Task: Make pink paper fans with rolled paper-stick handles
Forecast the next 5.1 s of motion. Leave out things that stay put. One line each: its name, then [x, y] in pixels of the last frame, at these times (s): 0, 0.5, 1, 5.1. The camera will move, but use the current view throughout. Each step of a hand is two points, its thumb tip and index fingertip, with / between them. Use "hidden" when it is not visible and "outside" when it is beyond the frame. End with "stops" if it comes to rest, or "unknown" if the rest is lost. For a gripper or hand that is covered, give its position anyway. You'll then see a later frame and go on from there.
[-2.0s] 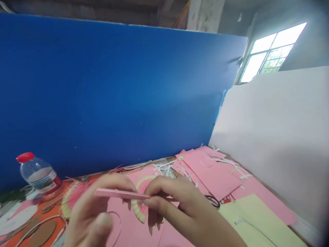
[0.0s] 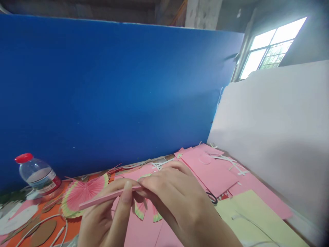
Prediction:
narrow pink paper stick: [113, 196] [109, 197] [99, 219] [110, 159]
left hand: [130, 185]/[139, 196] [129, 187]/[138, 192] [132, 197]/[145, 192] [130, 205]/[140, 204]
right hand: [148, 189]/[141, 195] [147, 194]/[139, 197] [148, 199]/[149, 219] [143, 198]/[127, 197]

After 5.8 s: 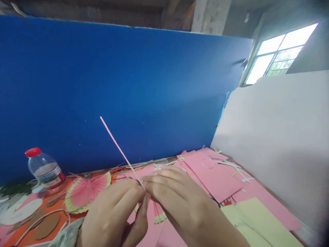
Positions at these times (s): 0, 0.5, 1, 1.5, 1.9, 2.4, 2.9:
narrow pink paper stick: [124, 156] [127, 158] [126, 158] [127, 157] [136, 161] [134, 156] [126, 155]
left hand: [137, 198]/[147, 204] [137, 200]/[144, 211] [139, 197]/[143, 209] [140, 200]/[142, 211] [142, 204]/[154, 215] [140, 200]/[151, 208] [142, 197]/[147, 208]
right hand: [155, 193]/[142, 191] [156, 196]/[146, 194] [156, 193]/[145, 195] [156, 195]/[147, 199] [157, 194]/[150, 201] [160, 194]/[150, 198] [162, 192]/[152, 196]

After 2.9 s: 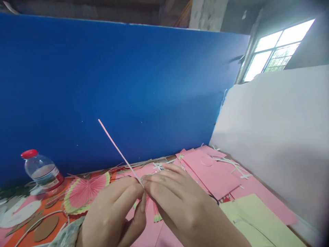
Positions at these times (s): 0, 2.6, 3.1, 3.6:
narrow pink paper stick: [121, 154] [140, 180] [151, 184] [150, 188]
right hand: [157, 191]/[147, 195] [174, 175]/[170, 184] [173, 178]/[166, 181] [170, 186]/[155, 187]

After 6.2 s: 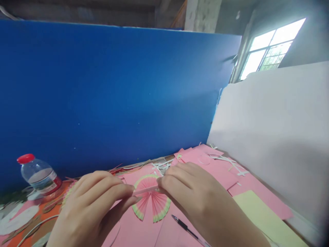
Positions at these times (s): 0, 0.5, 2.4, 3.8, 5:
narrow pink paper stick: [145, 191] [144, 192] [147, 187] [127, 200] [117, 203]
left hand: [130, 198]/[130, 195] [132, 197]/[124, 201] [109, 199]/[115, 192] [110, 226]/[118, 174] [140, 195]/[138, 186]
right hand: [168, 184]/[167, 198] [167, 184]/[170, 200] [186, 182]/[183, 185] [171, 192]/[163, 195] [163, 199]/[152, 203]

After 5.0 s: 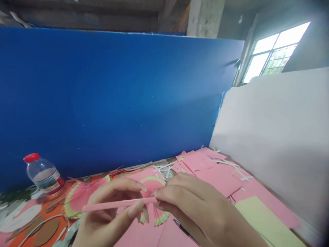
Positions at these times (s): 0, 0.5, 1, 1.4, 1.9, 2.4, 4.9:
narrow pink paper stick: [121, 204] [126, 195] [124, 200] [120, 206] [118, 206] [130, 195] [133, 194]
left hand: [143, 196]/[142, 188] [125, 190]/[136, 184] [102, 190]/[125, 175] [124, 198]/[115, 172] [134, 187]/[123, 170] [128, 190]/[125, 204] [64, 216]/[122, 196]
right hand: [167, 201]/[156, 205] [170, 191]/[160, 197] [173, 195]/[159, 199] [170, 196]/[159, 201] [170, 195]/[158, 201] [182, 189]/[166, 193] [182, 188]/[169, 189]

